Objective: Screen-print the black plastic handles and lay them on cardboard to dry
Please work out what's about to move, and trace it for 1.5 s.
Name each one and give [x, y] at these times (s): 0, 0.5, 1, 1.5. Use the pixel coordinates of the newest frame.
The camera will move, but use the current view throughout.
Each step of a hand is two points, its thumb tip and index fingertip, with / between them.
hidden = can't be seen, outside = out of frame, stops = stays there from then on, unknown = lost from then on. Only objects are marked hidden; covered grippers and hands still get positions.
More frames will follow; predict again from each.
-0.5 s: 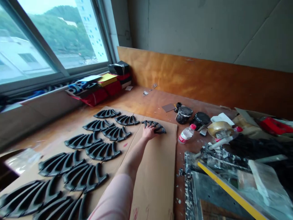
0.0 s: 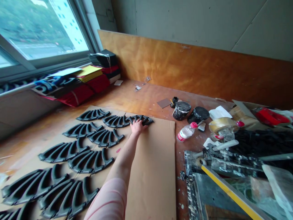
yellow-edged printing screen frame: [252, 193] [252, 193] outside outside
left hand: [147, 124]/[143, 122] [157, 141]/[155, 135] [261, 212]/[236, 188] outside

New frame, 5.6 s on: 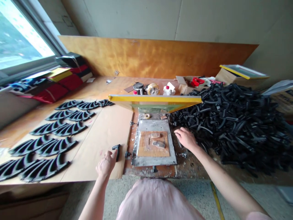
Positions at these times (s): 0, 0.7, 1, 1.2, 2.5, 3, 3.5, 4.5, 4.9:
yellow-edged printing screen frame: [155, 103] [155, 103] [156, 125] [153, 140] [154, 140] [157, 102] [157, 102] [155, 134] [154, 141]
wooden squeegee: hidden hidden [151, 120] [151, 120] [151, 120] [151, 120] [151, 120] [151, 120] [152, 127]
black plastic handle: hidden [150, 140] [153, 140] hidden hidden [152, 138] [107, 151] [101, 153] [101, 153]
left hand: [117, 150]/[113, 155] [117, 114]/[123, 112] [116, 118]/[128, 119] [131, 142]/[132, 138] [128, 138]/[132, 136] [133, 123]/[138, 124] [112, 151]/[112, 158] [121, 130]/[130, 130] [135, 147]/[133, 142]
right hand: [177, 133]/[175, 133] [147, 148]/[145, 135] [162, 144]/[160, 141] [171, 123]/[170, 118] [159, 115]/[160, 108] [156, 139]/[158, 139] [187, 135]/[188, 130] [172, 125]/[172, 126] [152, 133]/[151, 131]

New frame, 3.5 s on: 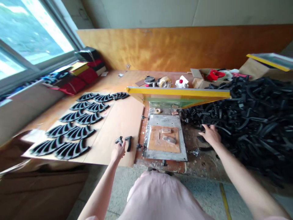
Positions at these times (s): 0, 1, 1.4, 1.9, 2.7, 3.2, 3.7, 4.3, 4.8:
yellow-edged printing screen frame: [174, 97] [167, 130] [164, 136] [164, 136] [177, 97] [180, 98] [180, 98] [169, 130] [165, 136]
wooden squeegee: [163, 116] [163, 116] [163, 122] stops
black plastic handle: [204, 128] hidden hidden hidden [164, 135] [132, 141] [126, 142] [111, 147] [111, 147]
left hand: [124, 142]/[124, 148] [135, 124]/[143, 124] [146, 140]/[144, 135] [145, 140]/[144, 136] [135, 101]/[142, 100] [134, 140]/[139, 143] unknown
right hand: [200, 133]/[200, 128] [184, 122]/[184, 123] [163, 129]/[162, 126] [166, 138]/[164, 139] [170, 134]/[173, 134] [183, 135]/[177, 131] [178, 134]/[175, 130] [184, 125]/[182, 124] [166, 138]/[164, 139]

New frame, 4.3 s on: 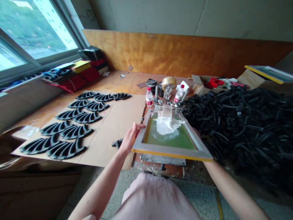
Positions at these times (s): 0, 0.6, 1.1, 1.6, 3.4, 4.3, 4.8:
yellow-edged printing screen frame: [169, 133] [164, 139] [164, 139] [176, 114] [167, 137] [164, 139] [171, 132]
left hand: [138, 124]/[145, 126] [145, 142]/[145, 138] [146, 142]/[145, 138] [136, 107]/[146, 109] [139, 131]/[144, 131] [145, 143]/[144, 138] [137, 123]/[144, 124]
right hand: [185, 129]/[182, 128] [167, 141]/[165, 142] [164, 142]/[161, 139] [182, 122]/[183, 125] [185, 130]/[183, 130] [167, 141]/[163, 141] [182, 111]/[181, 109]

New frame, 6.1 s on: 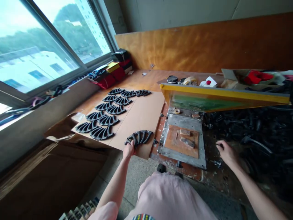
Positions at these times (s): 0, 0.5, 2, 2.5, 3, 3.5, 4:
yellow-edged printing screen frame: [215, 99] [215, 99] [215, 99] [215, 99] [195, 130] [183, 135] [184, 136]
black plastic handle: [149, 136] [150, 136] [145, 98] [146, 100] stops
black plastic handle: [144, 136] [145, 136] [141, 98] [143, 99] stops
black plastic handle: [140, 137] [140, 137] [138, 97] [140, 99] stops
black plastic handle: [135, 139] [136, 138] [135, 97] [137, 99] stops
black plastic handle: [129, 142] [130, 140] [132, 99] stops
black plastic handle: [220, 145] [182, 136] [185, 138] [180, 136] hidden hidden hidden
left hand: [134, 140]/[135, 146] [134, 138]/[132, 141] [143, 103]/[142, 100] [158, 95]/[161, 95] [163, 123]/[166, 125] [164, 136]/[162, 131] [164, 136]/[163, 131]
right hand: [218, 146]/[216, 145] [185, 141]/[182, 135] unknown

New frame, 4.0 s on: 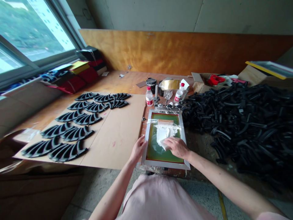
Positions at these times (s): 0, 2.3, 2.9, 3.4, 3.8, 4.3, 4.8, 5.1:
yellow-edged printing screen frame: [165, 139] [170, 134] [165, 138] [166, 138] [175, 118] [181, 101] stops
black plastic handle: hidden hidden hidden hidden [169, 139] [155, 146] [124, 143] [125, 148]
black plastic handle: hidden hidden hidden hidden hidden hidden [211, 141] [171, 136]
left hand: [147, 141]/[146, 136] [139, 127]/[145, 128] [147, 142]/[146, 138] [147, 141]/[145, 137] [135, 110]/[144, 110] [155, 146]/[160, 151] [127, 145]/[124, 148] [133, 123]/[133, 123]
right hand: [168, 144]/[164, 143] [181, 133]/[177, 133] [170, 141]/[167, 143] [164, 136]/[161, 131] [187, 120]/[187, 122] [158, 150]/[160, 149] [210, 146]/[208, 140] [176, 136]/[171, 134]

